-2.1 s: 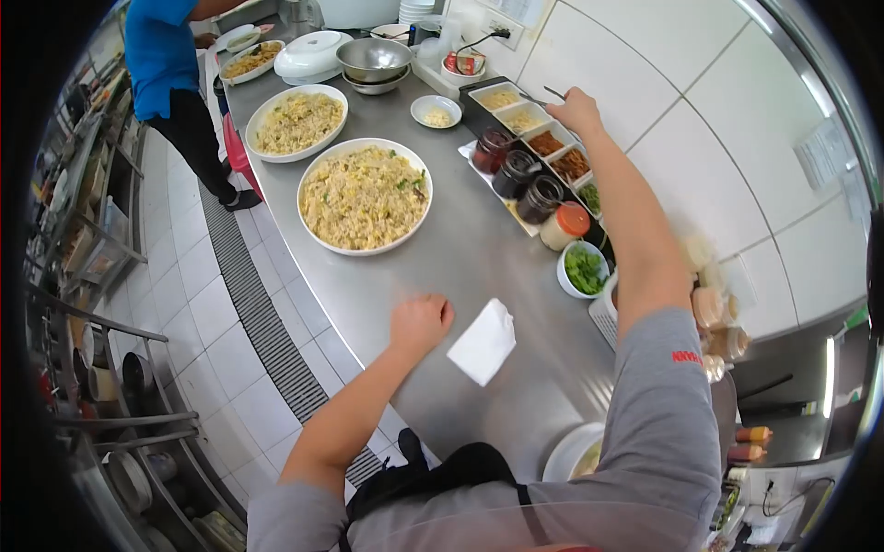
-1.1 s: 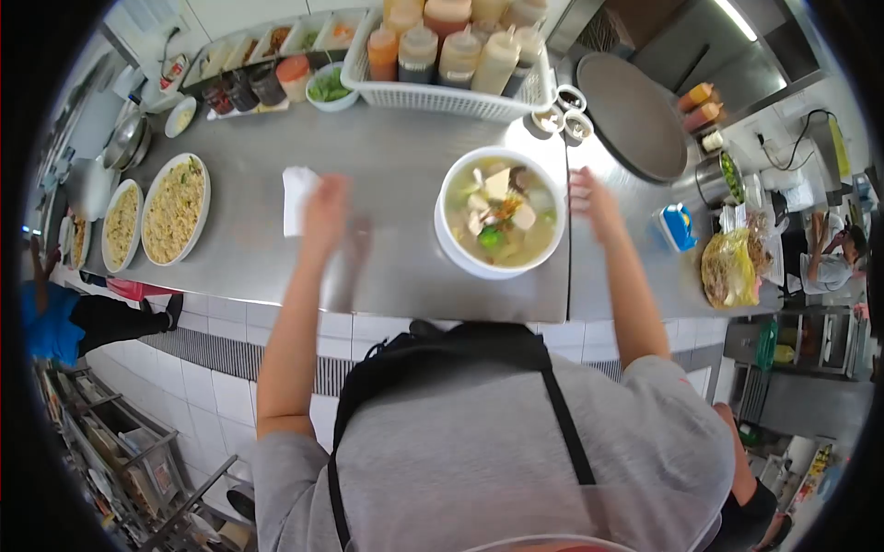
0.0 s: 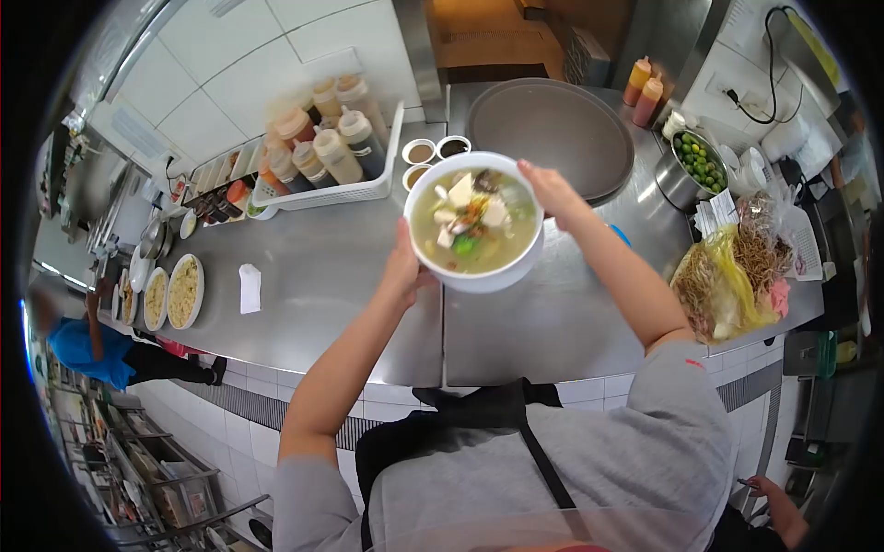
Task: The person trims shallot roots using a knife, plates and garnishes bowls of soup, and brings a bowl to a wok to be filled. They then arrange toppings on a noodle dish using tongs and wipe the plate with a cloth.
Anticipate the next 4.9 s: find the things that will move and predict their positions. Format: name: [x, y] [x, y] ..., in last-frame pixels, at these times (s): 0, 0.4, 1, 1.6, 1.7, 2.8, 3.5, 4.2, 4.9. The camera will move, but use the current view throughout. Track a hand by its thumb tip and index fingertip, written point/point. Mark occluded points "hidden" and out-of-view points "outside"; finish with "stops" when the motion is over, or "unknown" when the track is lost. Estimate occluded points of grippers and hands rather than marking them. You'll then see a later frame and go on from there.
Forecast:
white bowl of tofu soup with underplate: [475, 219] [551, 138] stops
left hand: [401, 214]/[434, 225] [495, 121]/[516, 144] [489, 145]/[487, 152] [339, 278]/[341, 288] [340, 278]/[341, 288] [298, 371]/[291, 364] [324, 360]/[325, 353] [329, 352]/[337, 339] [315, 358]/[317, 349]
right hand: [522, 159]/[513, 175] [588, 98]/[581, 108] [573, 65]/[581, 54] outside outside [293, 300]/[273, 299] [332, 357]/[315, 343] stops

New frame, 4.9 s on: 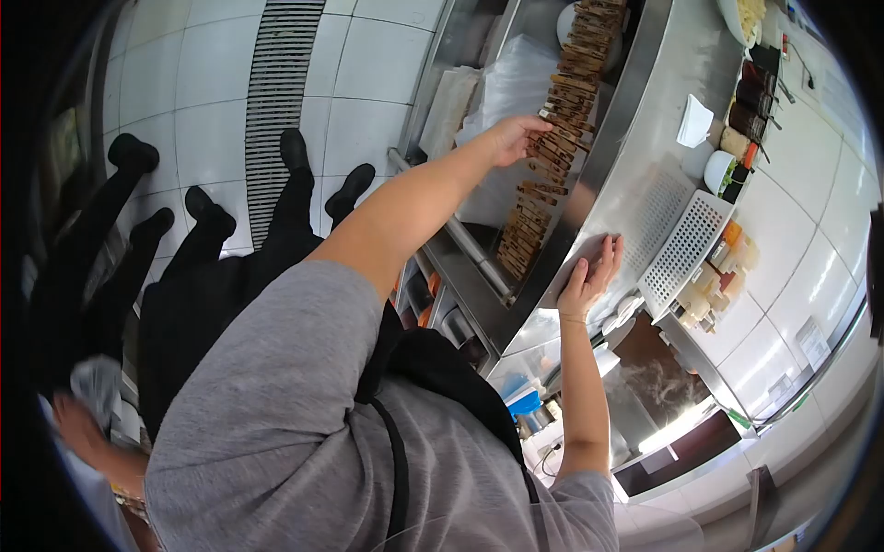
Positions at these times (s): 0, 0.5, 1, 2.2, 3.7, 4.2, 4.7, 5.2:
wooden clothespin: [555, 130] [518, 117] [565, 410] hidden hidden hidden hidden hidden
white serving bowl: hidden hidden hidden hidden [84, 384] [84, 384] [99, 400] [118, 418]
left hand: [547, 119]/[554, 123] [496, 102]/[496, 100] [558, 406]/[580, 398] [339, 317]/[329, 291] [339, 308]/[343, 301] [338, 380]/[339, 374] [319, 382]/[319, 379] [306, 396]/[307, 393]
right hand: [587, 256]/[610, 235] [584, 255]/[608, 237] [557, 414]/[585, 409] [660, 408]/[664, 405] [133, 509]/[136, 511] [151, 427]/[148, 419] [83, 364]/[86, 358] [122, 405]/[115, 398]

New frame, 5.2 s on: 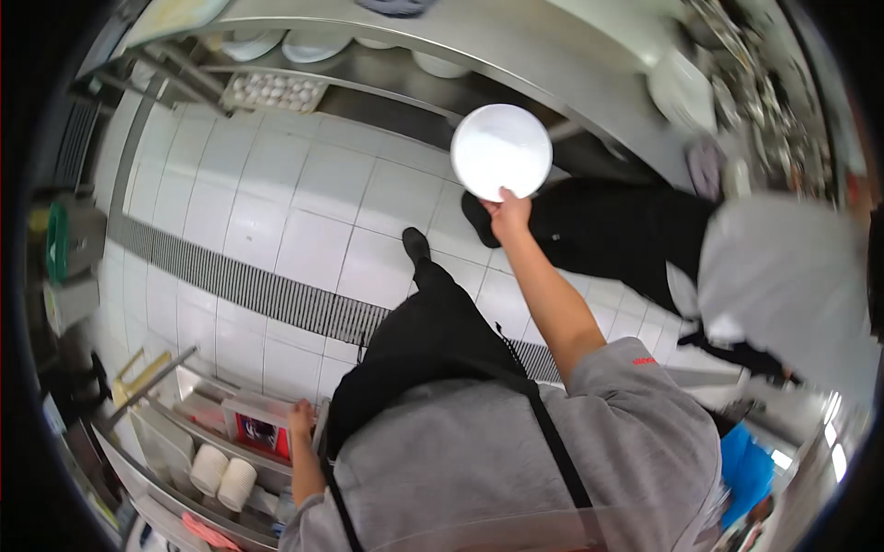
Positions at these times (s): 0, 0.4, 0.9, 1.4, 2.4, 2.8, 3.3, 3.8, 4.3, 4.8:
white serving bowl: [501, 152] [526, 410] [595, 506] [656, 516] [727, 451] [728, 452] [728, 451] [708, 475] [682, 506] [676, 518]
white plate of stir-fried noodles: [687, 495] [687, 495] [687, 495] [687, 495] [687, 495] [689, 495] [695, 514] outside outside outside
left hand: [304, 394]/[305, 393] [306, 289]/[312, 274] [622, 500]/[632, 487] [658, 498]/[654, 491] [728, 450]/[726, 441] [730, 450]/[727, 442] [731, 446]/[728, 443] [715, 466]/[708, 465] [690, 497]/[683, 497] [682, 507]/[675, 505]
right hand: [501, 183]/[507, 172] [520, 423]/[531, 401] [570, 506]/[570, 498] [642, 528]/[638, 516] [684, 495]/[677, 494] [684, 494]/[678, 497] [682, 518]/[681, 516] outside outside outside

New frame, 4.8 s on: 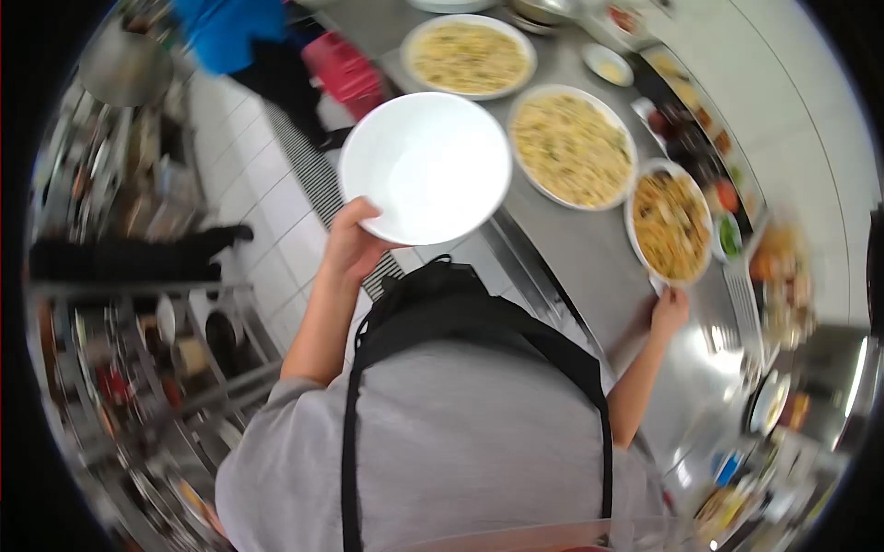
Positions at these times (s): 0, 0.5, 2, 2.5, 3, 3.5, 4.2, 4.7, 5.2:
white serving bowl: [424, 168] [302, 166] [140, 242] [148, 252] [154, 283] [266, 452] [289, 479] [289, 474] [296, 479]
folded white cloth: [658, 284] [640, 287] [640, 287] [640, 287] [640, 287] hidden hidden hidden hidden
left hand: [376, 202]/[396, 178] [270, 209]/[291, 183] [145, 252]/[152, 257] [155, 258]/[161, 267] [166, 294]/[171, 302] [291, 459]/[288, 452] [317, 489]/[307, 479] [319, 484]/[309, 473] [324, 486]/[315, 477]
right hand: [667, 283]/[670, 284] [706, 205]/[724, 192] [167, 67]/[169, 74] [162, 94]/[159, 96] [139, 208]/[143, 230] [175, 296]/[177, 303] [187, 321]/[191, 326] [185, 326]/[187, 330] [189, 331]/[190, 334]

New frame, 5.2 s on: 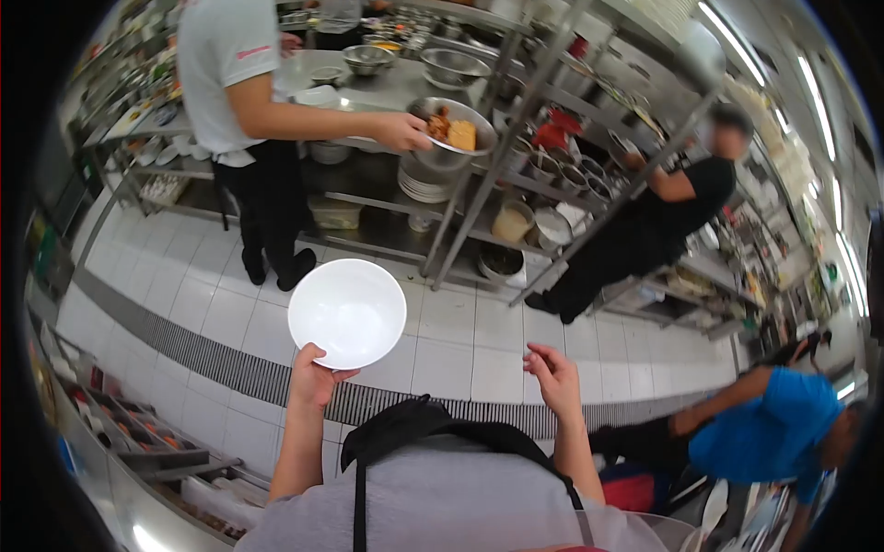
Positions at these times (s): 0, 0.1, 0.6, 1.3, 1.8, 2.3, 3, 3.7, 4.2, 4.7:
white serving bowl: [347, 313] [355, 311] [401, 308] [434, 316] [563, 290] [660, 269] [653, 180] [617, 116] [583, 86] [546, 62]
left hand: [321, 345]/[334, 325] [328, 342]/[344, 322] [369, 333]/[383, 316] [403, 335]/[414, 319] [544, 292]/[544, 288] [652, 264]/[647, 267] [651, 180]/[644, 181] [615, 115]/[609, 116] [586, 88]/[579, 88] [551, 63]/[543, 64]
right hand: [532, 354]/[529, 345] [536, 355]/[533, 344] [557, 371]/[555, 362] [585, 368]/[574, 366] [643, 353]/[630, 359] [683, 298]/[681, 297] [672, 204]/[669, 203] [635, 117]/[634, 122] [590, 86]/[589, 87] [558, 76]/[558, 78]

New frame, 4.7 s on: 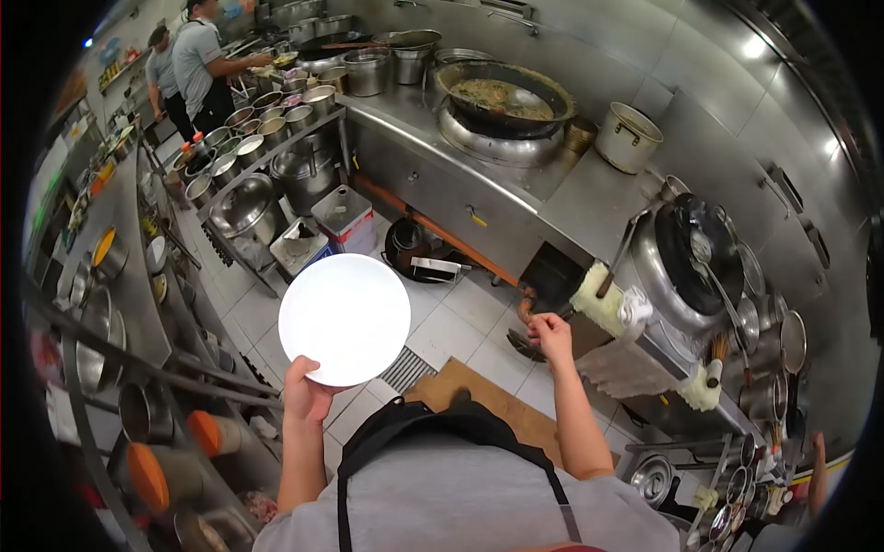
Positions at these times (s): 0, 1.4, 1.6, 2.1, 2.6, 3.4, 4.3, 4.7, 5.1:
white serving bowl: [344, 319] [389, 90] [400, 85] [408, 83] [403, 80] [482, 70] [456, 61] [430, 53] [432, 55]
metal ladle with wooden handle: [550, 113] [519, 75] [508, 82] [484, 71] [495, 69] [494, 45] [516, 63] [494, 73] [475, 67]
left hand: [314, 357]/[327, 328] [371, 90]/[375, 95] [383, 84]/[389, 90] [391, 82]/[399, 88] [386, 79]/[391, 86] [468, 55]/[471, 68] [439, 47]/[442, 58] [413, 41]/[421, 52] [415, 44]/[424, 56]
right hand: [535, 313]/[532, 316] [537, 96]/[542, 92] [525, 105]/[532, 102] [498, 98]/[500, 101] [513, 85]/[512, 89] [507, 54]/[511, 60] [526, 80]/[530, 82] [502, 93]/[504, 94] [483, 88]/[486, 90]

